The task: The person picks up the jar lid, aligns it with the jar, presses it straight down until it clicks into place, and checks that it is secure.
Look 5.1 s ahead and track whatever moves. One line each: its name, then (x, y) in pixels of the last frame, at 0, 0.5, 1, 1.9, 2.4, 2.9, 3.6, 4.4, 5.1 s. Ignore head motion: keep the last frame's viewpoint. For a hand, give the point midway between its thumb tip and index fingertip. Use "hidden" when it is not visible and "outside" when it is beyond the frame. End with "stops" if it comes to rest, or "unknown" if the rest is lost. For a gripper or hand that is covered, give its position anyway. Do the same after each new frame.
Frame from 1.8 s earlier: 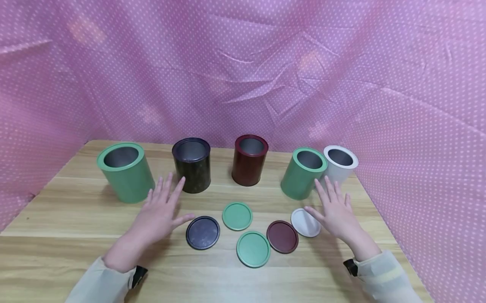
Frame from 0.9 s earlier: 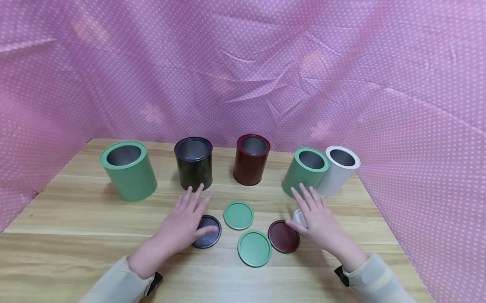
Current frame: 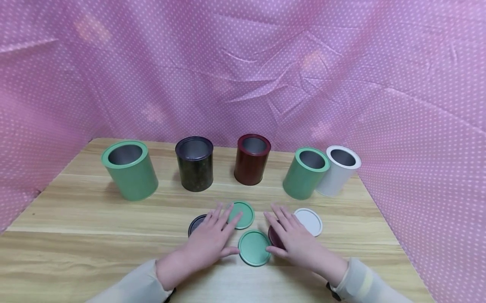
large green lid: (254, 248) (254, 248) (254, 248) (254, 248) (254, 248) (254, 248) (255, 250) (255, 234) (243, 222)
left hand: (238, 230) (240, 233) (243, 238) (243, 248) (242, 246) (241, 250) (241, 249) (241, 230) (230, 219)
right hand: (262, 230) (257, 236) (256, 239) (256, 247) (257, 246) (257, 248) (257, 248) (258, 231) (247, 220)

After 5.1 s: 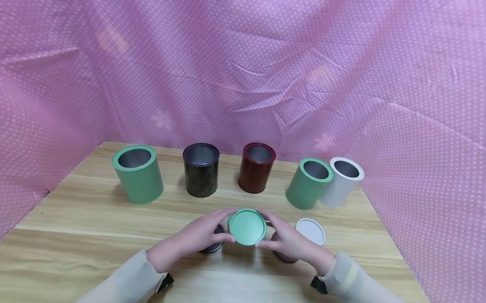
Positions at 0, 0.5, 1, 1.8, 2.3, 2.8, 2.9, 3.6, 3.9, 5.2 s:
large green lid: (248, 227) (237, 218) (223, 209) (190, 193) (173, 184) (157, 175) (155, 173) (141, 159) (140, 157) (132, 155)
left hand: (235, 224) (224, 216) (211, 206) (176, 190) (160, 182) (142, 174) (140, 172) (126, 160) (125, 158) (116, 156)
right hand: (251, 226) (240, 216) (227, 207) (196, 191) (182, 181) (166, 173) (162, 172) (147, 158) (145, 156) (137, 154)

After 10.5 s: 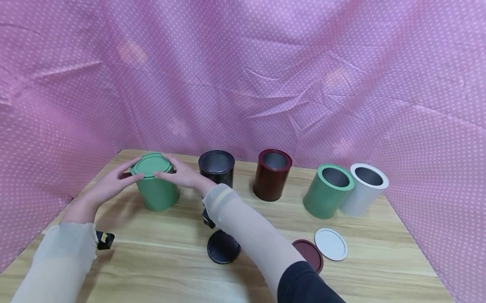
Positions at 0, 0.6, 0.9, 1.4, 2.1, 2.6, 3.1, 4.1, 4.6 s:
left hand: (139, 165) (141, 161) (142, 159) (147, 160) (151, 171) (171, 185) (196, 198) (216, 226) (217, 228)
right hand: (155, 162) (155, 160) (160, 158) (161, 158) (163, 177) (193, 192) (222, 205) (239, 230) (234, 230)

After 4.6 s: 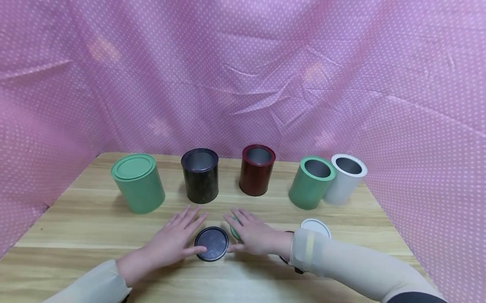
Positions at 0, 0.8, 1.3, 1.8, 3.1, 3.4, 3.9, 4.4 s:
left hand: (205, 230) (205, 238) (206, 245) stops

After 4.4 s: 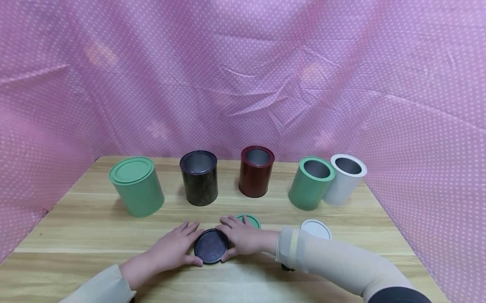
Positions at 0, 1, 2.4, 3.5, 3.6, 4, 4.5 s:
black metal lid: (211, 246) (213, 243) (211, 229) (210, 214) (210, 210) (209, 204) (206, 192)
left hand: (201, 246) (202, 243) (200, 228) (197, 213) (196, 210) (195, 204) (192, 192)

